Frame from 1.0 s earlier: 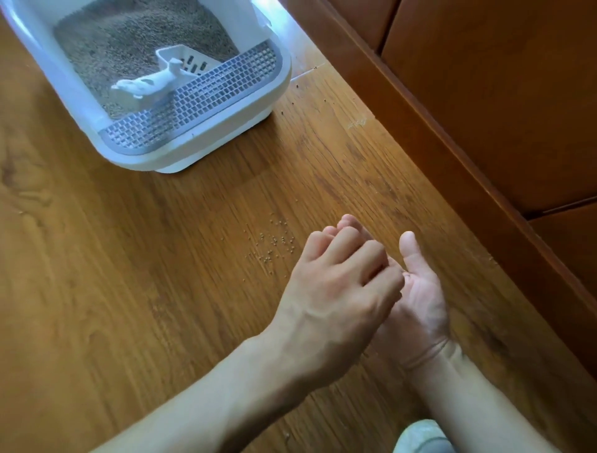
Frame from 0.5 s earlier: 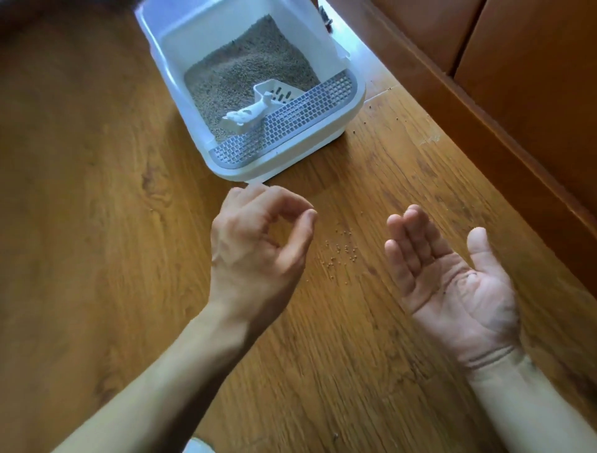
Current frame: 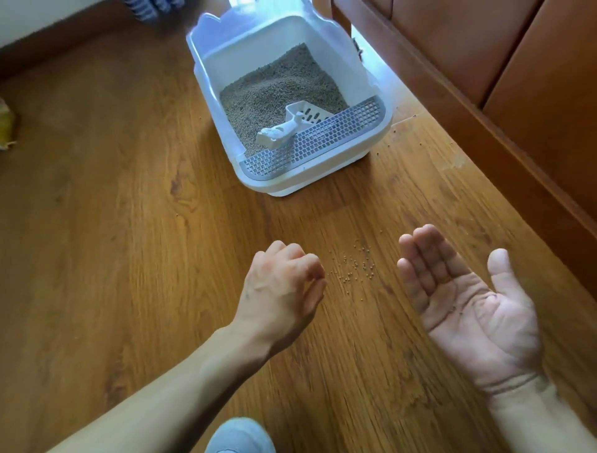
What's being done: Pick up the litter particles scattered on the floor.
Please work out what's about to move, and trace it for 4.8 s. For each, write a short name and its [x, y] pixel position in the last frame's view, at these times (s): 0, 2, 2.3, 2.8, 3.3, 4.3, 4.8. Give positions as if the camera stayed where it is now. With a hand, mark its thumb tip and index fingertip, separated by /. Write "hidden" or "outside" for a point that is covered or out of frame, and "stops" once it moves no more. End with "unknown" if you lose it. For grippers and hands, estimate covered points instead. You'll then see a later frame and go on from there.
gray cat litter particles: [456, 310] [459, 321] [455, 322] [458, 326] [464, 329] [463, 333] [466, 325]
left hand: [325, 277]/[321, 278] [386, 243]/[385, 244] [346, 278]/[346, 274] [351, 269]/[346, 270] [359, 272]/[351, 272] [369, 270]/[361, 269] [420, 259]/[412, 265]
right hand: [487, 244]/[401, 237] [496, 262]/[415, 250] [486, 263]/[406, 251] [491, 267]/[410, 255] [496, 269]/[416, 256] [497, 273]/[419, 259] [497, 267]/[424, 254]

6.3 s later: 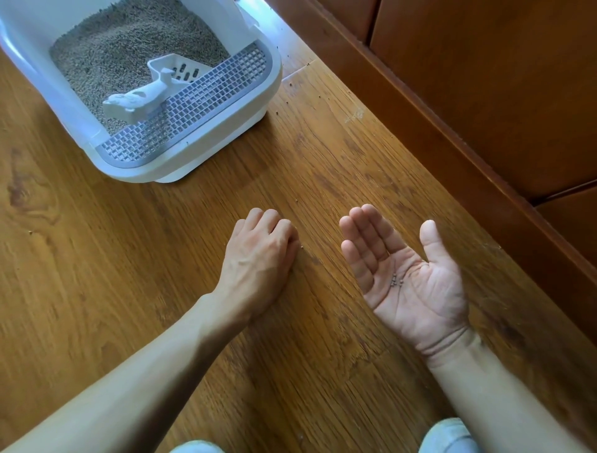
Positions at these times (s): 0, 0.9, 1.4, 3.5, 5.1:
left hand: [293, 238]/[286, 239] [389, 251]/[378, 250] [331, 230]/[325, 233] [276, 250]/[272, 240] [331, 228]/[326, 233]

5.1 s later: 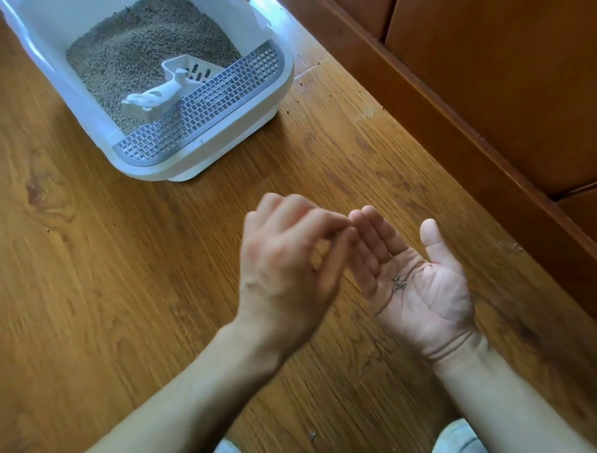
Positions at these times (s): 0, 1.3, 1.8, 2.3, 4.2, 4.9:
gray cat litter particles: [399, 283] hidden hidden [402, 283] [415, 297] [408, 289]

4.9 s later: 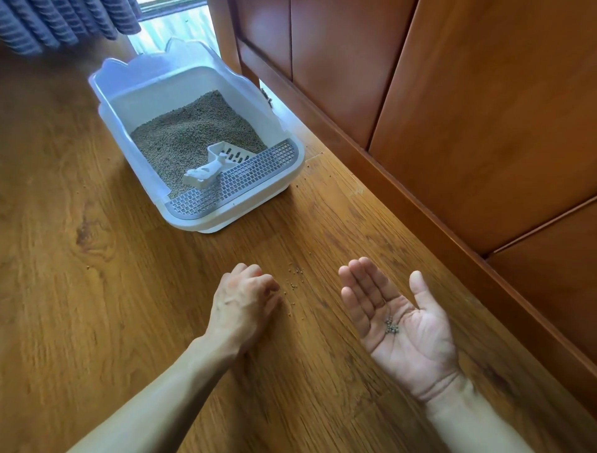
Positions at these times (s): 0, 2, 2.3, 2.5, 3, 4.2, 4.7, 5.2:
gray cat litter particles: [391, 327] hidden [395, 313] [392, 311] [388, 308] [385, 318] [383, 315] [381, 311]

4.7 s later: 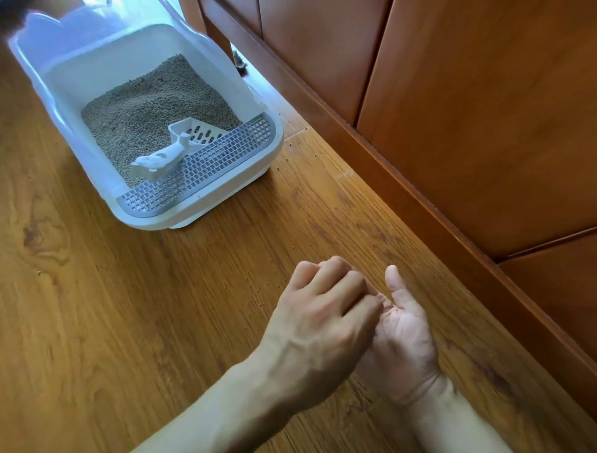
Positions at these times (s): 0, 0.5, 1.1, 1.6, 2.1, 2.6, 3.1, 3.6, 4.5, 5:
gray cat litter particles: [374, 320] [371, 317] [378, 318] [378, 325] [379, 332] [373, 329] [374, 326] [374, 329] [370, 334] [371, 333]
left hand: [379, 308]/[369, 310] [297, 228]/[295, 230] [291, 241]/[286, 243] [376, 301]/[363, 311] [255, 263]/[253, 266] [252, 293]/[252, 290] [256, 287]/[252, 290] [258, 296]/[252, 300] [272, 298]/[264, 295] [366, 320]/[355, 319]

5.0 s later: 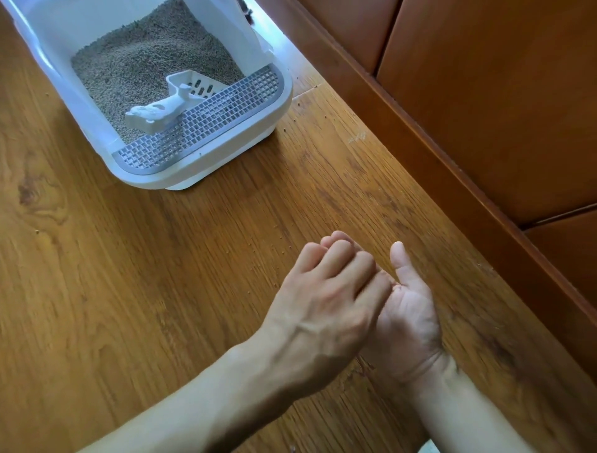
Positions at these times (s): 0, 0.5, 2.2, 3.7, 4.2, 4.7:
left hand: [376, 286]/[364, 286] [276, 245]/[273, 244] [292, 264]/[290, 262] [294, 267]/[285, 271] [375, 272]/[367, 272] [279, 203]/[278, 205]

